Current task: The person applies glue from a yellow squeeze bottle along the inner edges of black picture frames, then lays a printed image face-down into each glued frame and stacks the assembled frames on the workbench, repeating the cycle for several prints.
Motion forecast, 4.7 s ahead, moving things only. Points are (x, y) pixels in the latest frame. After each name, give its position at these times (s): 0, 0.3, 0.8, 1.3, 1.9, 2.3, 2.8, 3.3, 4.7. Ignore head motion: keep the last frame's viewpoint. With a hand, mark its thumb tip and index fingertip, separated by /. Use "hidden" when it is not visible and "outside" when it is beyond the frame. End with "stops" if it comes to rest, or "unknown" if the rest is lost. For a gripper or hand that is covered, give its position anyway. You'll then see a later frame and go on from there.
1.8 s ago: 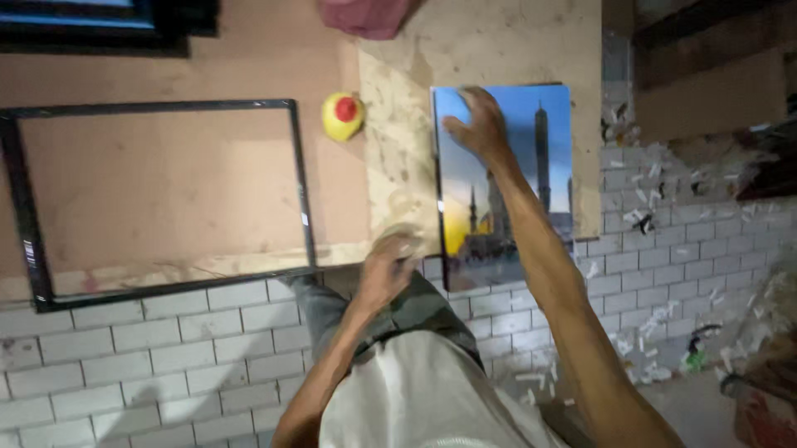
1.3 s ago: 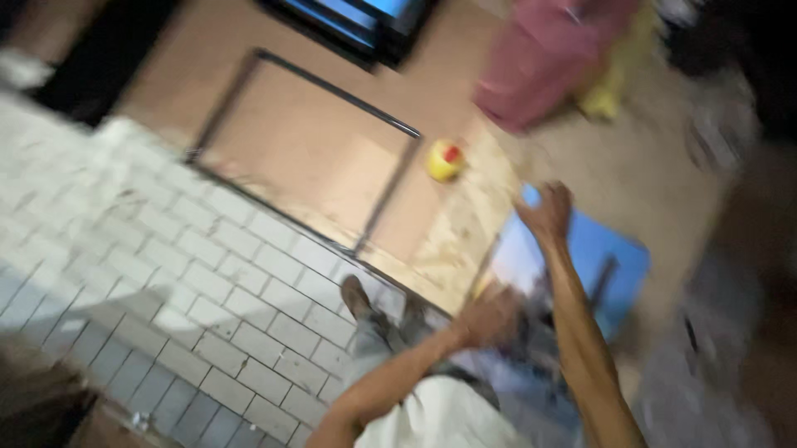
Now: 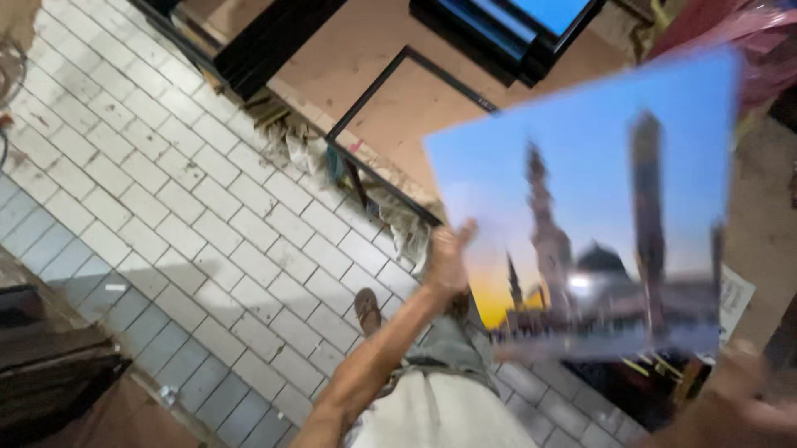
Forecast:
black picture frame: (417, 139) (417, 139) (417, 139) (417, 139) (438, 138) (438, 150) (441, 134) outside outside
mosque print with blue sky: (585, 218) (474, 182) (443, 169) (439, 143) (438, 138) (438, 151) (441, 136) outside outside
left hand: (477, 222)/(488, 215) (396, 226)/(400, 212) (342, 172)/(341, 162) (356, 154)/(345, 132) (351, 154)/(349, 136) (334, 164)/(334, 156) (322, 161)/(324, 152) (396, 56)/(401, 47) (249, 31)/(250, 27)
right hand: (758, 346)/(787, 356) (529, 290)/(539, 277) (502, 258)/(522, 244) (489, 229)/(510, 221) (490, 236)/(512, 231) (474, 265)/(478, 268) (495, 270)/(500, 261) outside (593, 232)/(578, 188)

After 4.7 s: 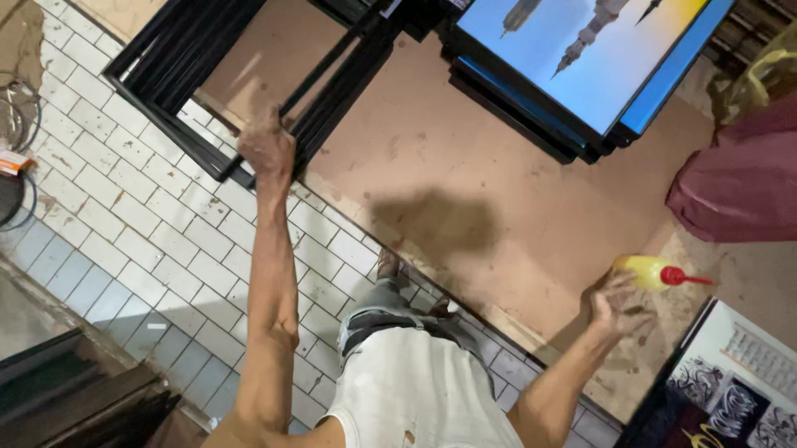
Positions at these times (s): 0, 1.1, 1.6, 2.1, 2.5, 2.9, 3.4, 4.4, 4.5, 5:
yellow glue bottle with red nozzle: (645, 274) (536, 327) (506, 296) (484, 272) (432, 246) (424, 288) (421, 309) (273, 326) (288, 335) (413, 359)
black picture frame: (243, 56) (501, 245) stops
left hand: (278, 116)/(278, 110) (494, 352)/(510, 291) (501, 315)/(510, 277) (486, 299)/(491, 267) (443, 271)/(427, 243) (423, 290)/(426, 267) (425, 318)/(429, 297) (258, 341)/(269, 312) (270, 353)/(285, 324) (402, 371)/(422, 348)
right hand: (663, 312)/(646, 263) (557, 333)/(519, 308) (519, 323)/(500, 306) (515, 295)/(491, 265) (446, 255)/(446, 250) (423, 307)/(410, 278) (416, 329)/(417, 300) (298, 351)/(308, 312) (298, 357)/(310, 323) (408, 381)/(425, 339)

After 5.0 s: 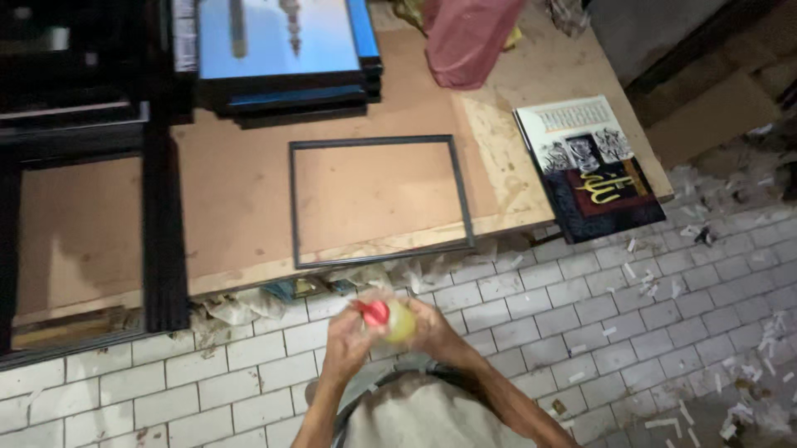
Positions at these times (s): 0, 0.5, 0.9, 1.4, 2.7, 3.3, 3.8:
yellow glue bottle with red nozzle: (392, 320) (469, 255) (449, 233) (356, 212) (335, 163) (326, 151) (447, 133)
left hand: (390, 330)/(387, 302) (476, 284)/(469, 249) (396, 269)/(369, 244) (328, 267)/(298, 263) (333, 270)/(309, 271) (325, 269)/(305, 269) (323, 268)/(307, 269)
right hand: (406, 338)/(389, 304) (483, 246)/(456, 245) (464, 226)/(443, 222) (357, 218)/(351, 201) (333, 170)/(324, 152) (313, 161)/(313, 132) (435, 138)/(440, 114)

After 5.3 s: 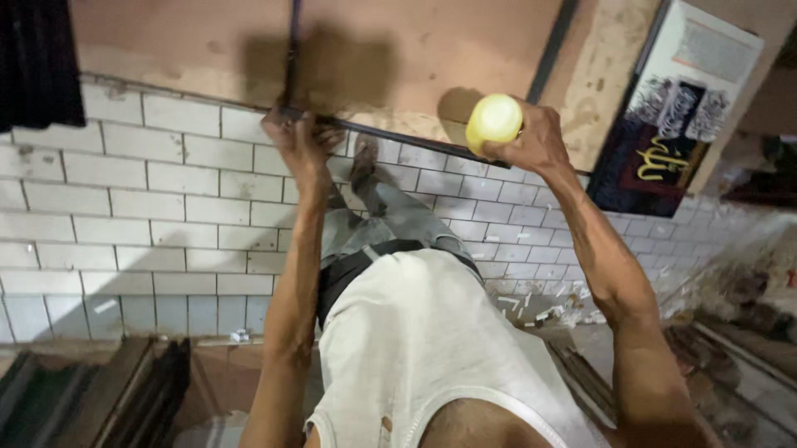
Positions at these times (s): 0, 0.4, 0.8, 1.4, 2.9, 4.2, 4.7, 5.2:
yellow glue bottle with red nozzle: (493, 126) (315, 37) (435, 87) (606, 58) (605, 24) stops
black picture frame: (417, 50) (429, 36) (428, 39) (386, 5) (416, 6) stops
Arabic calligraphy print: (673, 115) (673, 115) (673, 115) (673, 115) (673, 115) (675, 119) (729, 124) (702, 42)
left hand: (303, 105)/(276, 86) (275, 95)/(285, 92) (324, 102)/(283, 87) (288, 96)/(243, 81) (638, 196)/(661, 156) (662, 196)/(681, 145) (629, 178)/(649, 144) (513, 134)/(495, 95)
right hand: (484, 144)/(489, 104) (312, 64)/(304, 22) (426, 105)/(427, 79) (629, 45)/(607, 32) (663, 12)/outside outside outside outside

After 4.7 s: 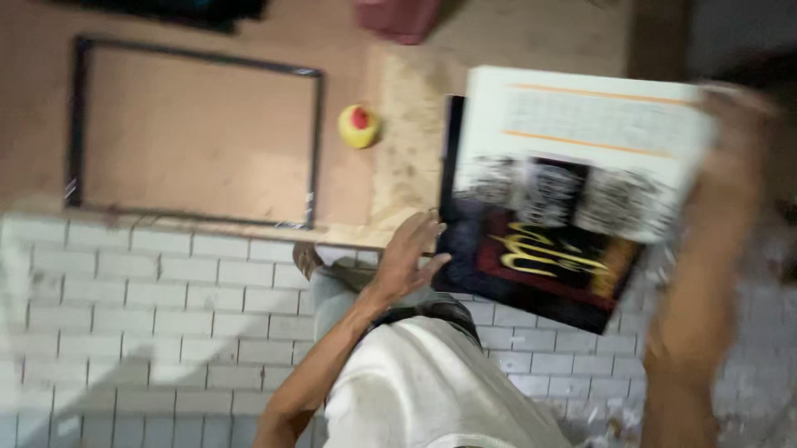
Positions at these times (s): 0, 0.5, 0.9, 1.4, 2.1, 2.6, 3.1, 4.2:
black picture frame: (193, 137) (193, 137) (193, 137) (193, 137) (193, 137) (217, 138) (226, 172) outside
Arabic calligraphy print: (567, 193) (405, 127) (206, 177) (224, 147) (237, 150) (250, 143) (254, 174) outside
left hand: (445, 257)/(441, 221) (281, 226)/(279, 196) (68, 208)/(50, 182) (114, 140)/(87, 107) (138, 141)/(95, 96) (137, 118)/(94, 82) (111, 181)/(109, 176) outside
right hand: (692, 110)/(690, 117) (560, 184)/(560, 168) (326, 253)/(349, 218) (309, 242)/(332, 202) (316, 238)/(339, 207) (316, 211)/(334, 195) (329, 224)/(337, 218) outside

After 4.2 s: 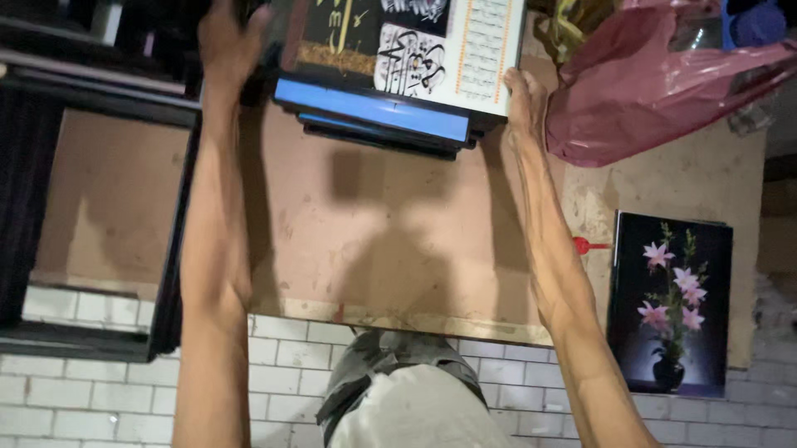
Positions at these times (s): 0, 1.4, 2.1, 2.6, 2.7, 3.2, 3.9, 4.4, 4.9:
yellow glue bottle with red nozzle: (578, 245) (578, 245) (562, 249) (567, 257) (530, 265) (348, 295) (335, 314) (340, 245) (339, 197)
black picture frame: (392, 31) (426, 97) stops
Arabic calligraphy print: (392, 31) (426, 97) stops
black picture frame: hidden (49, 232) (375, 290) (392, 253) (394, 249) (393, 253) (390, 259) stops
left hand: outside (146, 269)/(133, 257) (329, 375)/(346, 361) (322, 331)/(300, 321) (306, 320)/(272, 319) (331, 319)/(305, 298) (334, 329)/(309, 304) (337, 332)/(314, 307) (329, 329)/(303, 304)
right hand: (509, 64)/(496, 68) (526, 274)/(519, 271) (570, 233)/(540, 221) (569, 246)/(565, 232) (528, 267)/(523, 241) (368, 291)/(366, 267) (352, 314)/(353, 286) (360, 239)/(360, 215) (348, 192)/(356, 160)

